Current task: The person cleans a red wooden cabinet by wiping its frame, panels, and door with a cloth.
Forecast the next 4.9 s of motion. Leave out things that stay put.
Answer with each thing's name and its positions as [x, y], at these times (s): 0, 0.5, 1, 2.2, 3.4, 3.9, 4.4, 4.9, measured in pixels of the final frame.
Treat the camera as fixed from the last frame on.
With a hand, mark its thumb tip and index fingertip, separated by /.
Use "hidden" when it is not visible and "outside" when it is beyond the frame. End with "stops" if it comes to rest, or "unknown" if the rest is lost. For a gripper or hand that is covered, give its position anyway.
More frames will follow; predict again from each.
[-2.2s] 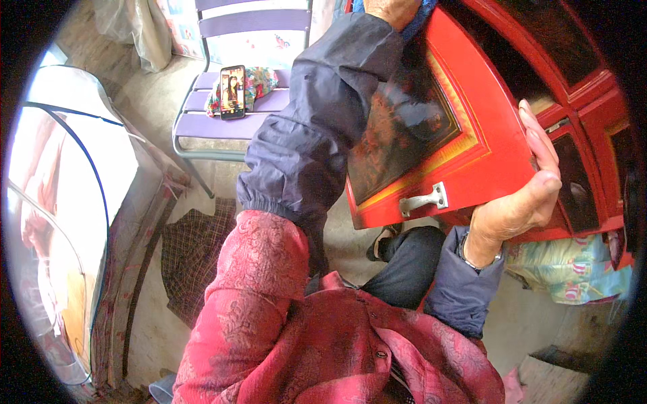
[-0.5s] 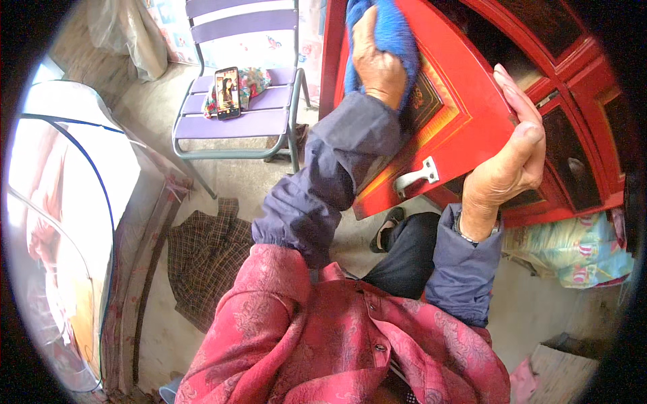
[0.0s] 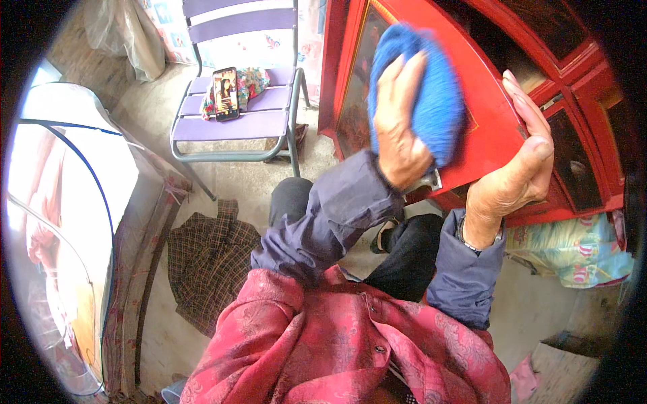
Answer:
blue cleaning cloth: [430, 91] [392, 31] [338, 129] [417, 115] [394, 15] [347, 93] [363, 165] [356, 22]
red cabinet door with glass panel and metal handle: [425, 106] [428, 108] [407, 112] [467, 124] [484, 128] [496, 130] [481, 126] [482, 127]
left hand: [449, 113]/[419, 58] [385, 0]/outside [334, 123]/[335, 114] [425, 119]/[412, 84] outside [347, 72]/[354, 67] [351, 152]/[364, 141] [351, 8]/[361, 11]
right hand: [545, 141]/[513, 92] [555, 145]/[519, 95] [547, 134]/[504, 75] [522, 113]/[512, 100] [530, 124]/[513, 92] [527, 129]/[523, 99] [530, 125]/[524, 99] [511, 125]/[515, 97]

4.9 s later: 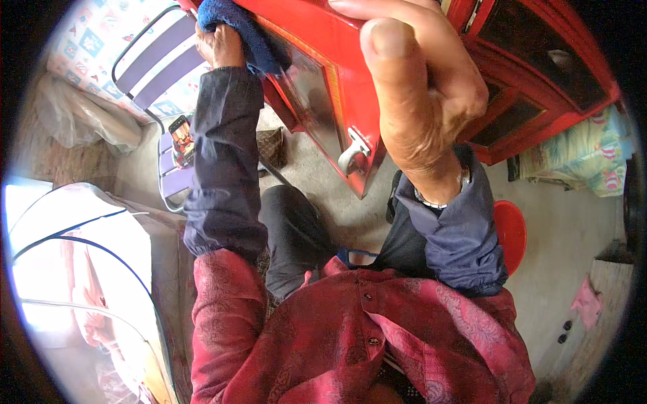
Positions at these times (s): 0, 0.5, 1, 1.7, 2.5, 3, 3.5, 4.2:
blue cleaning cloth: [241, 28] [267, 69] [298, 130] [345, 173] [334, 135] [344, 172] [309, 117] [338, 182]
red cabinet door with glass panel and metal handle: [318, 79] [329, 74] [317, 81] [324, 96] [320, 98] [320, 101] [310, 107] [308, 109]
left hand: [229, 20]/[239, 16] [277, 70]/[282, 70] [297, 123]/[299, 119] [331, 155]/[337, 151] [320, 144]/[312, 116] [333, 167]/[330, 151] [295, 116]/[297, 102] [332, 174]/[333, 164]
right hand: [359, 46]/[355, 4] [365, 69]/[344, 41] [349, 96]/[354, 46] [386, 7]/outside [397, 4]/outside [398, 4]/outside [369, 18]/[350, 4] [369, 19]/[349, 6]

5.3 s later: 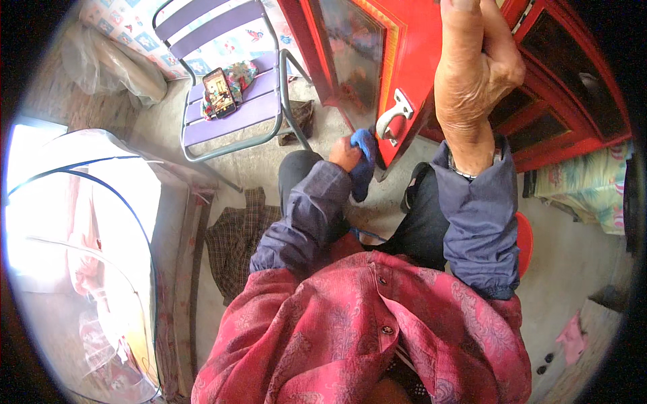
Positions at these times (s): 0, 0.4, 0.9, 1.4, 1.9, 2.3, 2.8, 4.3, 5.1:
blue cleaning cloth: [364, 158] [313, 78] [344, 95] [370, 162] [379, 191] [402, 195] [418, 180] outside [385, 3]
red cabinet door with glass panel and metal handle: [374, 59] [338, 57] [372, 46] [376, 47] [371, 67] [375, 68] [375, 68] [354, 78] [377, 81]
left hand: [359, 146]/[360, 144] [324, 74]/[321, 65] [337, 87]/[335, 82] [364, 152]/[360, 152] [380, 186]/[388, 181] [407, 194]/[419, 172] [412, 195]/[424, 159] outside outside
right hand: outside outside [482, 3]/outside outside outside [448, 175]/[452, 139] [428, 218]/[447, 163] outside outside

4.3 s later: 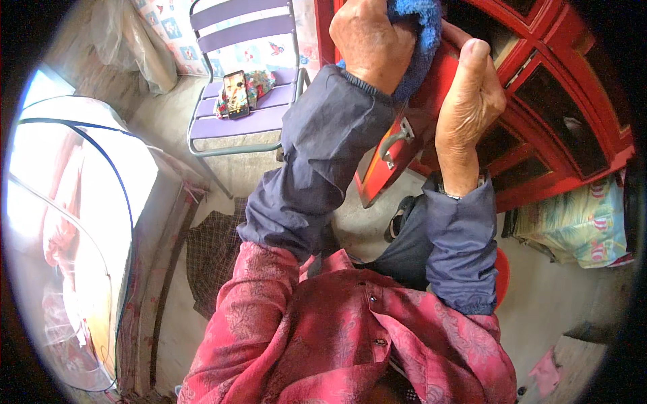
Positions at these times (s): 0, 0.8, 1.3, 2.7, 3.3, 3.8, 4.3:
blue cleaning cloth: [421, 36] [422, 49] [419, 37] [402, 33] [416, 41] [400, 34] [405, 29]
red cabinet door with glass panel and metal handle: [389, 101] [402, 108] [398, 97] [391, 97] [401, 93] [403, 91] [406, 89]
left hand: [409, 0]/outside [388, 15]/outside outside outside outside outside outside
right hand: [483, 42]/[444, 25] [483, 49]/[459, 30] [501, 47]/[470, 20] [483, 49]/[458, 24] [496, 54]/[467, 21] [502, 58]/[470, 22] [507, 58]/[472, 26]

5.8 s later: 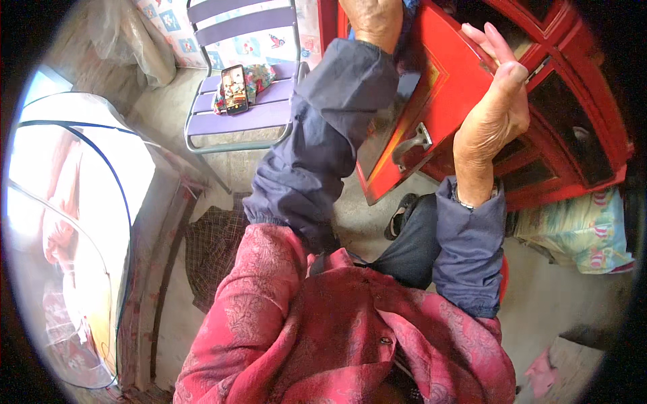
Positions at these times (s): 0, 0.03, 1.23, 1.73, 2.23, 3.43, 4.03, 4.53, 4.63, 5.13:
blue cleaning cloth: [408, 18] [411, 21] [400, 92] [390, 70] [360, 25] [378, 174] [377, 171] [377, 112] [370, 79] [343, 48]
red cabinet door with glass panel and metal handle: [414, 93] [415, 93] [405, 89] [413, 82] [417, 78] [404, 85] [404, 86] [414, 85] [410, 85] [413, 75]
left hand: outside outside [392, 106]/[387, 68] [374, 69]/[376, 35] outside [370, 166]/[374, 157] [369, 160]/[374, 152] [362, 98]/[367, 89] [355, 62]/[358, 52] [315, 8]/[316, 4]
right hand: [528, 69]/[486, 28] [528, 70]/[487, 29] [530, 71]/[487, 27] [528, 71]/[488, 32] [539, 82]/[493, 37] [533, 74]/[488, 30] [530, 70]/[494, 34] [533, 84]/[502, 52] [535, 80]/[497, 46] [539, 64]/[489, 25]

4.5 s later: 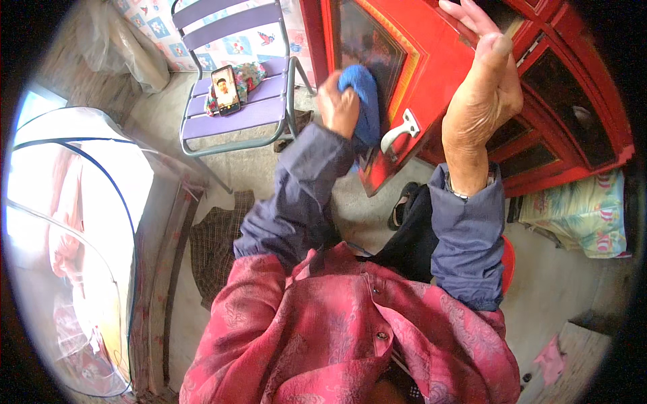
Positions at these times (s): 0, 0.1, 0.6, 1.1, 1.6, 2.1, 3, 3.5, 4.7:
blue cleaning cloth: [362, 101] [351, 68] [325, 40] [333, 78] [352, 116] [335, 129] [384, 27] [400, 89] [426, 258]
red cabinet door with glass panel and metal handle: [390, 69] [386, 70] [380, 58] [385, 59] [386, 56] [387, 49] [428, 72] [380, 68] [379, 87]
left hand: [345, 89]/[349, 79] [334, 53]/[337, 42] [292, 3]/outside [335, 74]/[328, 66] [341, 111]/[342, 114] [348, 77]/[351, 75] [402, 17]/[401, 6] [420, 103]/[393, 58] [428, 254]/[432, 220]
right hand: [518, 54]/[483, 24] [520, 50]/[476, 18] [516, 26]/outside [538, 70]/[479, 6] [516, 30]/[477, 8] [553, 81]/[496, 14] [533, 57]/[499, 25] [526, 54]/[484, 15] [435, 216]/[424, 196]

